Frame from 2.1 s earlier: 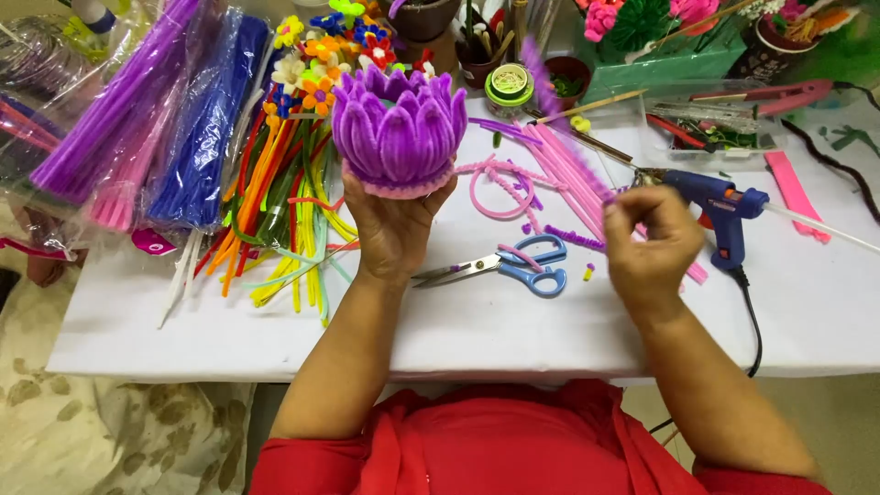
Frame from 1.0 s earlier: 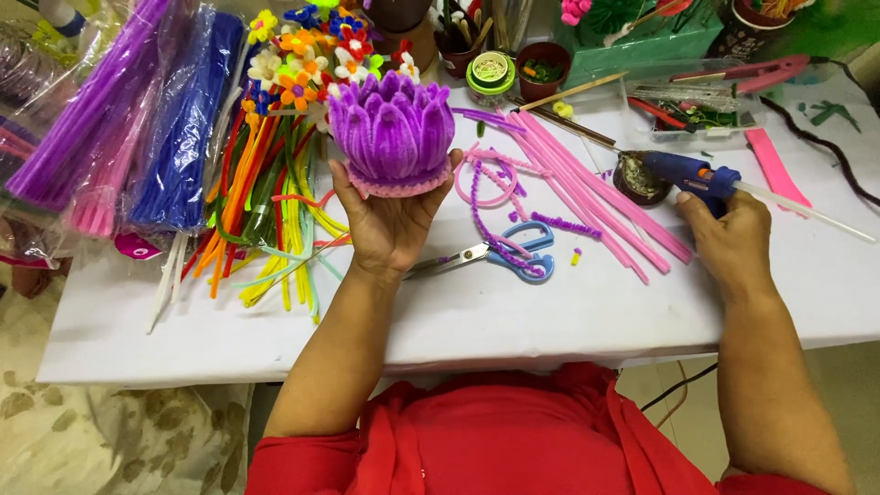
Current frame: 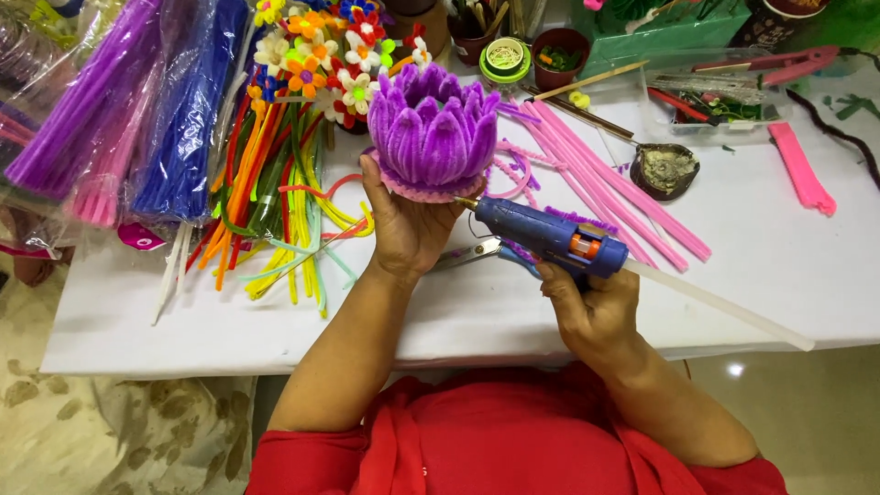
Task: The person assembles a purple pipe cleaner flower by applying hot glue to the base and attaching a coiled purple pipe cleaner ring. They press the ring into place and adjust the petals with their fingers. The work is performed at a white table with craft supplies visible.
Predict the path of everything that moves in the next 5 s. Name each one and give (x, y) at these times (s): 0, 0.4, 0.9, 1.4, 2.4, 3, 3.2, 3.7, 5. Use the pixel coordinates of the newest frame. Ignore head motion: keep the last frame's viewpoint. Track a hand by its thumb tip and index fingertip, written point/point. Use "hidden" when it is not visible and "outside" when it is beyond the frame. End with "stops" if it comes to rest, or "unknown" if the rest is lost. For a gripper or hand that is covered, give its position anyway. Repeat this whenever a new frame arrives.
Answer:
purple pipe cleaner lotus flower with pink base: (433, 133) (435, 135) (435, 136) (431, 135) (426, 139) (404, 127) (405, 130) (393, 127) (421, 136)
blue hot glue gun: (557, 238) (553, 232) (554, 229) (560, 228) (573, 224) (741, 146) (720, 164) stops
twisted purple pipe cleaner: (517, 250) (517, 250) (517, 250) (517, 250) (517, 250) (517, 250) (517, 250) (517, 250) (481, 175)
left hand: (355, 152)/(434, 130) (356, 151)/(436, 129) (356, 152)/(437, 132) (355, 150)/(439, 127) (355, 151)/(455, 131) (353, 159)/(411, 117) (356, 158)/(416, 120) (339, 157)/(392, 116) (380, 172)/(422, 146)
right hand: (544, 265)/(547, 284) (539, 248)/(540, 272) (540, 246)/(541, 269) (549, 249)/(550, 264) (562, 242)/(563, 258) (723, 169)/(724, 163) (709, 182)/(711, 174) (680, 233)/(692, 217) (515, 191)/(505, 186)

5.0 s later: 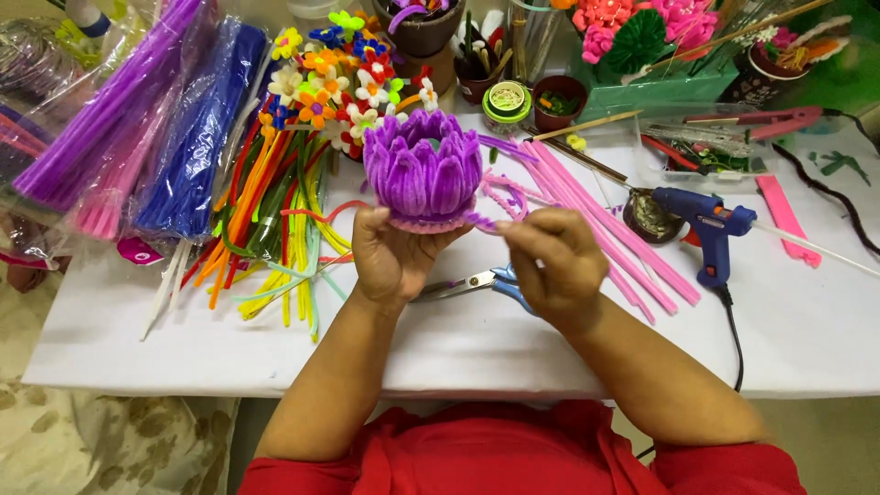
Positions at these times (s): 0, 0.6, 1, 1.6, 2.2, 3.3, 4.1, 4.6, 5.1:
purple pipe cleaner lotus flower with pink base: (424, 170) (449, 182) (455, 182) (448, 182) (444, 186) (468, 182) stops
twisted purple pipe cleaner: (478, 221) (455, 236) (455, 236) (454, 233) (458, 234) (472, 234) (463, 227) (459, 230) (461, 235)
left hand: (382, 202)/(423, 180) (417, 235)/(443, 210) (420, 230)/(448, 211) (427, 232)/(446, 218) (408, 226)/(448, 204) (410, 220)/(469, 201) (398, 192)/(477, 194) (399, 205)/(474, 194) (434, 231)/(472, 211)
right hand: (511, 230)/(501, 225) (490, 245)/(456, 240) (483, 245)/(454, 240) (481, 241)/(459, 241) (492, 238)/(474, 246) (496, 252)/(485, 244) (503, 251)/(479, 242) (495, 243)/(474, 234) (495, 246)/(474, 240)

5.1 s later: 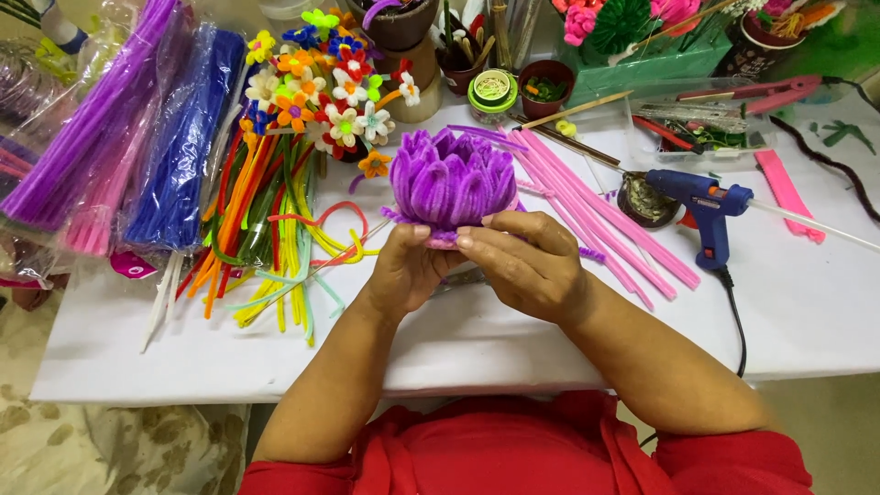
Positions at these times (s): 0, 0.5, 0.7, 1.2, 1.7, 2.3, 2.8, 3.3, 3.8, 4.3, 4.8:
purple pipe cleaner lotus flower with pink base: (452, 184) (438, 183) (438, 185) (442, 185) (449, 182) (449, 184) (451, 180) (445, 175) (439, 176) (433, 178) (452, 188)
twisted purple pipe cleaner: (440, 235) (438, 232) (438, 235) (440, 236) (442, 235) (445, 235) (440, 229) (446, 228) (438, 232) (417, 236) (436, 237)
left hand: (422, 230)/(459, 207) (403, 225)/(447, 198) (399, 226)/(446, 199) (408, 230)/(450, 205) (429, 234)/(454, 219) (437, 230)/(457, 220) (443, 233)/(456, 219) (435, 231)/(447, 206) (435, 236)/(433, 191) (454, 244)/(365, 157) (490, 255)/(388, 174)
right hand: (477, 244)/(455, 239) (476, 240)/(466, 245) (475, 242)/(463, 247) (473, 249)/(470, 246) (465, 239)/(459, 244) (453, 245)/(456, 237) (462, 235)/(458, 241) (468, 232)/(464, 235) (466, 237)/(452, 242) (467, 242)/(463, 252) (472, 251)/(476, 253)

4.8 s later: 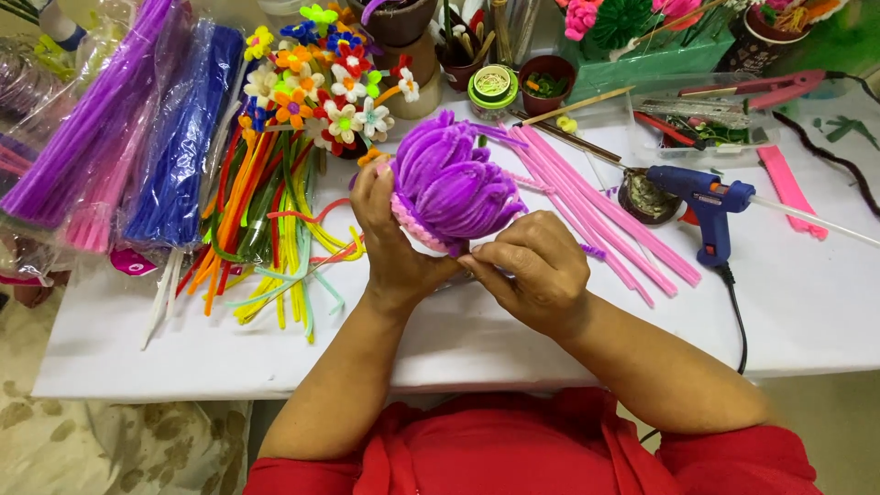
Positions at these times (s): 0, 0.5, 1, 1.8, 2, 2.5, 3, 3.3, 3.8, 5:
purple pipe cleaner lotus flower with pink base: (451, 184) (460, 190) (461, 188) (466, 170) (466, 162) (450, 174) (437, 171) (453, 178) (440, 177) (446, 187)
twisted purple pipe cleaner: (435, 234) (439, 234) (439, 229) (445, 209) (449, 211) (447, 233) (445, 224) (449, 234) (448, 226) (442, 235)
left hand: (489, 252)/(387, 170) (490, 249)/(407, 181) (484, 237)/(398, 174) (480, 243)/(400, 171) (456, 259)/(381, 178) (463, 243)/(378, 177) (439, 231)/(376, 170) (455, 247)/(392, 169) (429, 228)/(394, 166) (409, 223)/(440, 190)
right hand: (471, 248)/(475, 250) (463, 241)/(491, 253) (459, 254)/(462, 252) (481, 225)/(485, 231) (492, 216)/(493, 228) (478, 237)/(479, 240) (475, 240)/(476, 220) (468, 233)/(471, 237) (470, 236)/(474, 222) (476, 239)/(471, 239)

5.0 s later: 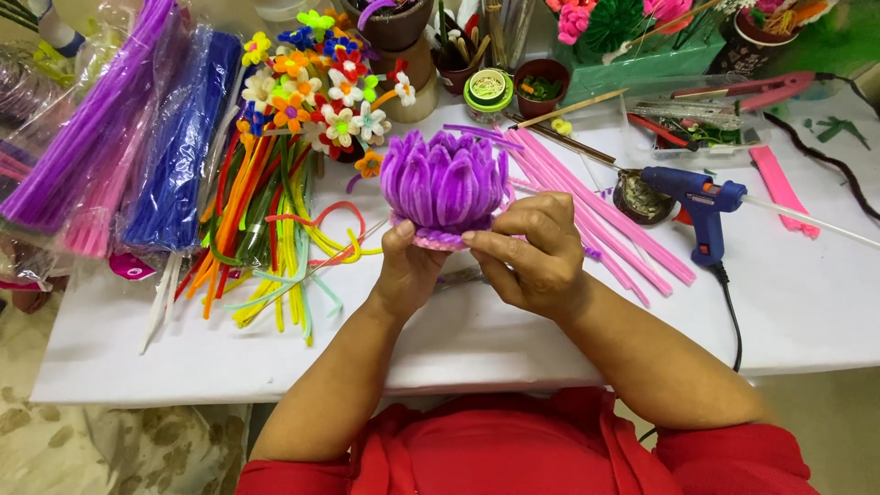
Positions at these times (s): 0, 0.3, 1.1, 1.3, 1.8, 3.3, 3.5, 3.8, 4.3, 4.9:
purple pipe cleaner lotus flower with pink base: (444, 187) (439, 184) (452, 179) (449, 180) (457, 180) (418, 169) (399, 166) (380, 181) (394, 209) (426, 230)
blue hot glue gun: (698, 194) (698, 194) (698, 194) (698, 194) (698, 194) (698, 194) (698, 194) (698, 194) (719, 199) (531, 371)
twisted purple pipe cleaner: (440, 235) (440, 227) (433, 230) (435, 231) (436, 240) (432, 256) (438, 248) (416, 298) (430, 328) (440, 328)
left hand: (407, 223)/(437, 191) (400, 215)/(433, 189) (380, 206)/(440, 179) (373, 220)/(443, 185) (435, 249)/(452, 190) (349, 204)/(421, 168) (335, 183)/(409, 153) (329, 217)/(412, 160) (337, 234)/(426, 188) (356, 250)/(421, 224)
right hand: (474, 237)/(469, 238) (482, 227)/(473, 236) (464, 247)/(458, 241) (479, 240)/(464, 240) (478, 247)/(458, 248) (442, 304)/(439, 282) (530, 368)/(529, 346) (710, 253)/(759, 217) (698, 226)/(690, 232) (528, 385)/(531, 349)

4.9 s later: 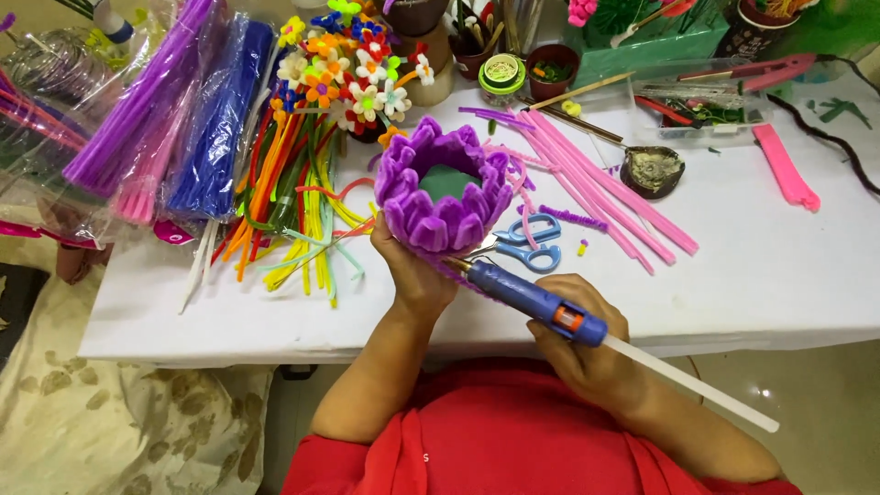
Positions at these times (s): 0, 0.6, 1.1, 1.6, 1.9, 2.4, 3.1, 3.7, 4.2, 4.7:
purple pipe cleaner lotus flower with pink base: (443, 187) (445, 194) (439, 193) (432, 192) (428, 194) (430, 194) (425, 202) (372, 148) (406, 122) (423, 148)
blue hot glue gun: (536, 302) (519, 305) (525, 303) (543, 301) (554, 297) (568, 294) (584, 289) (720, 154) (706, 167) (706, 167)
twisted purple pipe cleaner: (454, 276) (443, 267) (445, 268) (449, 276) (461, 292) (462, 310) (434, 329) (409, 264) (446, 202) (444, 233)
left hand: (380, 204)/(438, 181) (388, 216)/(431, 201) (385, 214)/(427, 191) (375, 222)/(435, 195) (367, 237)/(430, 177) (358, 213)/(453, 185) (361, 216)/(442, 182) (330, 182)/(405, 129) (356, 147)/(400, 108) (372, 159)/(408, 154)
right hand: (534, 322)/(537, 290) (517, 319)/(521, 297) (522, 316)/(527, 303) (536, 314)/(542, 298) (545, 313)/(553, 299) (554, 307)/(560, 297) (569, 303)/(575, 291) (700, 176)/(702, 170) (686, 234)/(712, 217) (468, 260)/(481, 232)

